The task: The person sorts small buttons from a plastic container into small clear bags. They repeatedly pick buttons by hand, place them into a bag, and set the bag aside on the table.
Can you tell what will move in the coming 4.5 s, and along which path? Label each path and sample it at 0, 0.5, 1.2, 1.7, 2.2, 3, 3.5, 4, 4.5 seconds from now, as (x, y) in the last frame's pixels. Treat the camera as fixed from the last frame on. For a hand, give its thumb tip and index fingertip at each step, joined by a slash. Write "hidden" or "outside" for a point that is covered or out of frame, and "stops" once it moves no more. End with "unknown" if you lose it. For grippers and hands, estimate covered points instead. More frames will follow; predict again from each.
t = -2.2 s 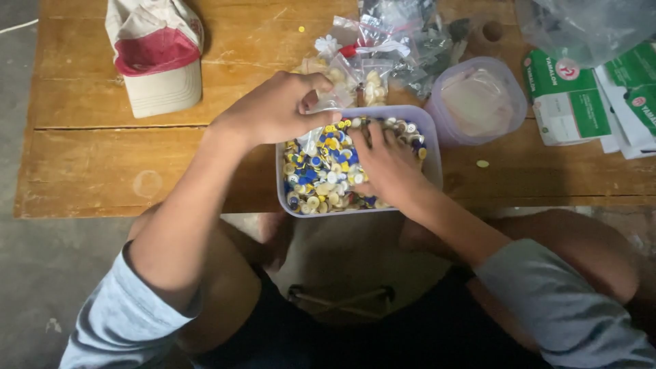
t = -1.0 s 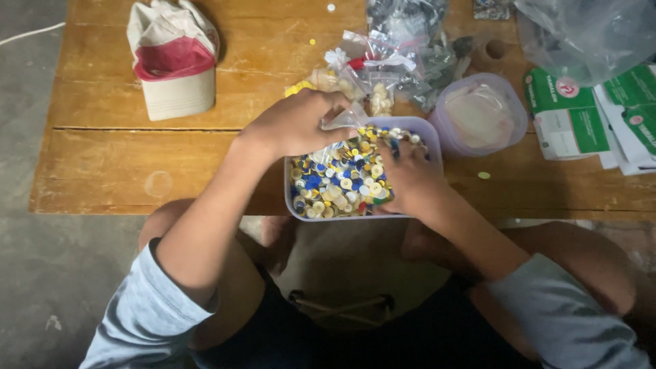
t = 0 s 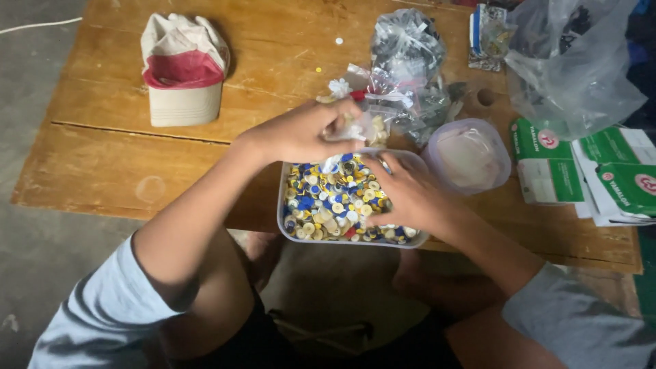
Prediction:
small clear bag of white buttons: (351, 131) (347, 130) (343, 139) (338, 145) (314, 148) (350, 177) (359, 174) (368, 150) (374, 154)
left hand: (359, 142)/(363, 124) (363, 133)/(364, 129) (355, 153)/(352, 136) (351, 156)/(346, 142) (325, 159)/(323, 141) (362, 191)/(364, 168) (381, 181)/(379, 176) (356, 174)/(364, 160) (364, 197)/(360, 162)
right hand: (365, 225)/(363, 156) (369, 208)/(363, 165) (374, 180)/(370, 170) (376, 209)/(375, 200) (375, 234)/(373, 227) (374, 204)/(373, 192) (375, 178)/(373, 185) (391, 152)/(386, 154) (395, 151)/(390, 152)

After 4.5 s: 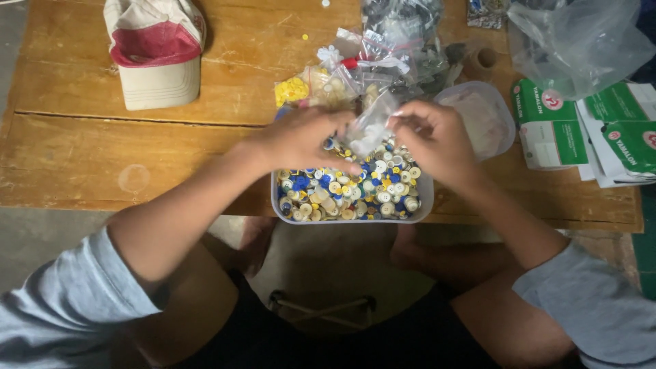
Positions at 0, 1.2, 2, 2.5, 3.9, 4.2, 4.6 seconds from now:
small clear bag of white buttons: (370, 128) (380, 149) (335, 139) (324, 139) (337, 114) (344, 117) (344, 117)
left hand: (361, 175)/(355, 138) (325, 180)/(346, 148) (345, 140)/(342, 140) (338, 129)/(324, 147) (337, 143)/(350, 118) (341, 153)/(362, 125) (339, 150)/(350, 131)
right hand: (392, 124)/(387, 126) (394, 129)/(399, 136) (367, 153)/(368, 129) (372, 202)/(349, 186) (405, 201)/(391, 170) (402, 214)/(380, 159) (378, 173)/(374, 146)

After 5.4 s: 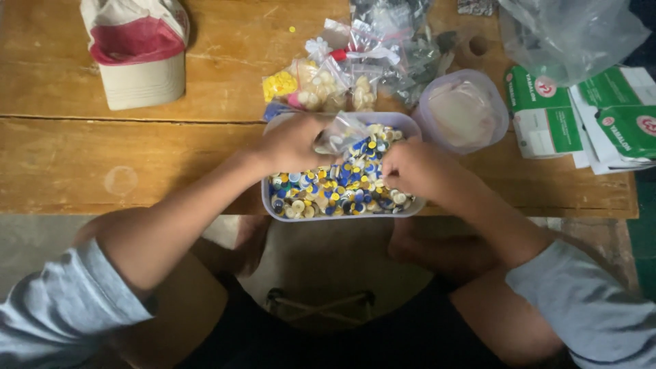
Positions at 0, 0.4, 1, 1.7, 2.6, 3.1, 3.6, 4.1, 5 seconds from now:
small clear bag of white buttons: (341, 134) (343, 135) (343, 134) (338, 128) (335, 129) (342, 132) (343, 137) (344, 133) (360, 66)
left hand: (346, 164)/(341, 140) (346, 145)/(338, 140) (353, 141)/(343, 139) (357, 142)/(338, 140) (346, 133)/(320, 153) (349, 150)/(322, 156) (351, 151)/(322, 158) (353, 143)/(333, 147) (341, 88)/(343, 55)
right hand: (378, 183)/(381, 180) (385, 135)/(377, 130) (351, 137)/(347, 129) (397, 143)/(394, 148) (392, 153)/(398, 151) (379, 141)/(370, 127) (373, 138)/(359, 125) (383, 130)/(369, 122) (370, 119)/(358, 98)

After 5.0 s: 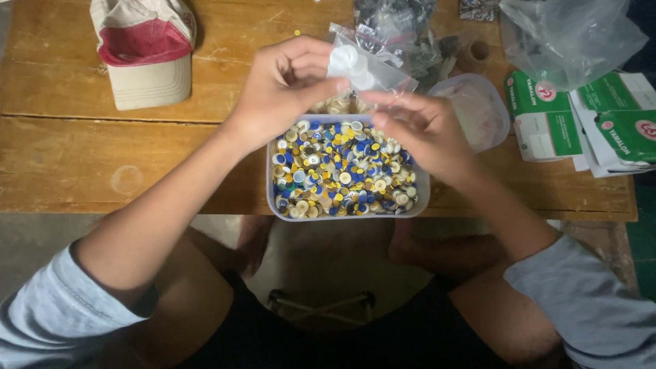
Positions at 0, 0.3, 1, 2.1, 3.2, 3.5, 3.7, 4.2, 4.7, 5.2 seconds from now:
small clear bag of white buttons: (367, 69) (366, 64) (373, 81) (351, 113) (351, 124) (349, 120) (358, 106) (399, 97) (392, 97) (392, 97)
left hand: (349, 90)/(351, 58) (337, 66)/(342, 45) (336, 82)/(356, 81) (356, 119)/(362, 110) (349, 126)/(358, 119) (349, 117)/(356, 122) (351, 109)/(362, 93) (326, 105)/(324, 113) (363, 119)/(353, 124) (376, 123)/(369, 125)
right hand: (376, 121)/(364, 100) (373, 118)/(363, 86) (391, 106)/(380, 86) (379, 107)/(369, 102) (377, 123)/(375, 118) (366, 107)/(362, 104) (380, 98)/(373, 100) (414, 80)/(403, 77) (445, 101)/(457, 53) (443, 115)/(454, 113)

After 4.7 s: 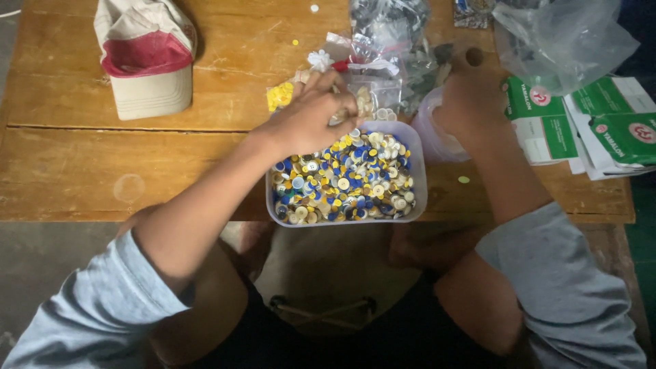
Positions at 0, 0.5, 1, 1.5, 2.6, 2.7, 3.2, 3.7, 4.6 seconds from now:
small clear zip bag: hidden hidden hidden (391, 94) (354, 102) (358, 109) (338, 140) (354, 153) (318, 159)
left hand: (360, 128)/(350, 132) (372, 132)/(366, 134) (385, 129)/(373, 133) (380, 105)/(385, 110) (360, 102)/(370, 99) (365, 108)/(375, 105) (363, 109)/(380, 103) (374, 124)/(386, 118) (330, 129)/(341, 137)
right hand: (442, 108)/(452, 62) (439, 122)/(450, 120) (445, 112)/(451, 128) (408, 90)/(397, 97) (380, 95)/(378, 74) (375, 98)/(371, 85) (364, 119)/(366, 109) (371, 132)/(370, 132) (361, 136)/(353, 116)

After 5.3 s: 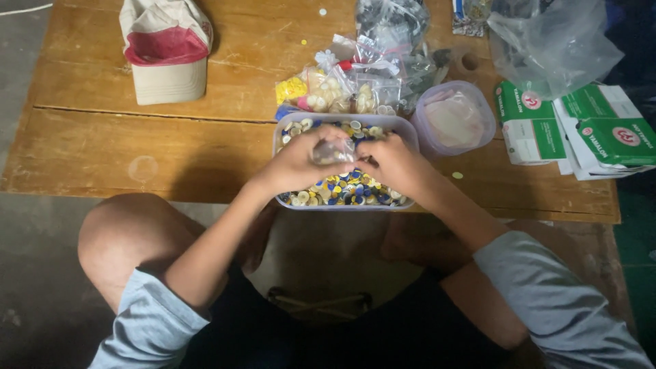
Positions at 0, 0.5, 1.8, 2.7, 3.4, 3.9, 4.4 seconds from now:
small clear zip bag: (334, 152) (326, 140) (337, 148) (340, 145) (324, 125) (337, 127) (340, 142)
left hand: (354, 162)/(350, 137) (341, 147)/(340, 127) (343, 167)/(348, 137) (352, 158)/(358, 130) (332, 106)/(342, 113) (344, 125)/(344, 131) (354, 150)/(345, 126)
right hand: (358, 164)/(358, 163) (361, 169)/(355, 167) (360, 148)/(359, 138) (360, 144)/(348, 120) (366, 155)/(362, 141) (359, 154)/(357, 142) (364, 138)/(358, 135)

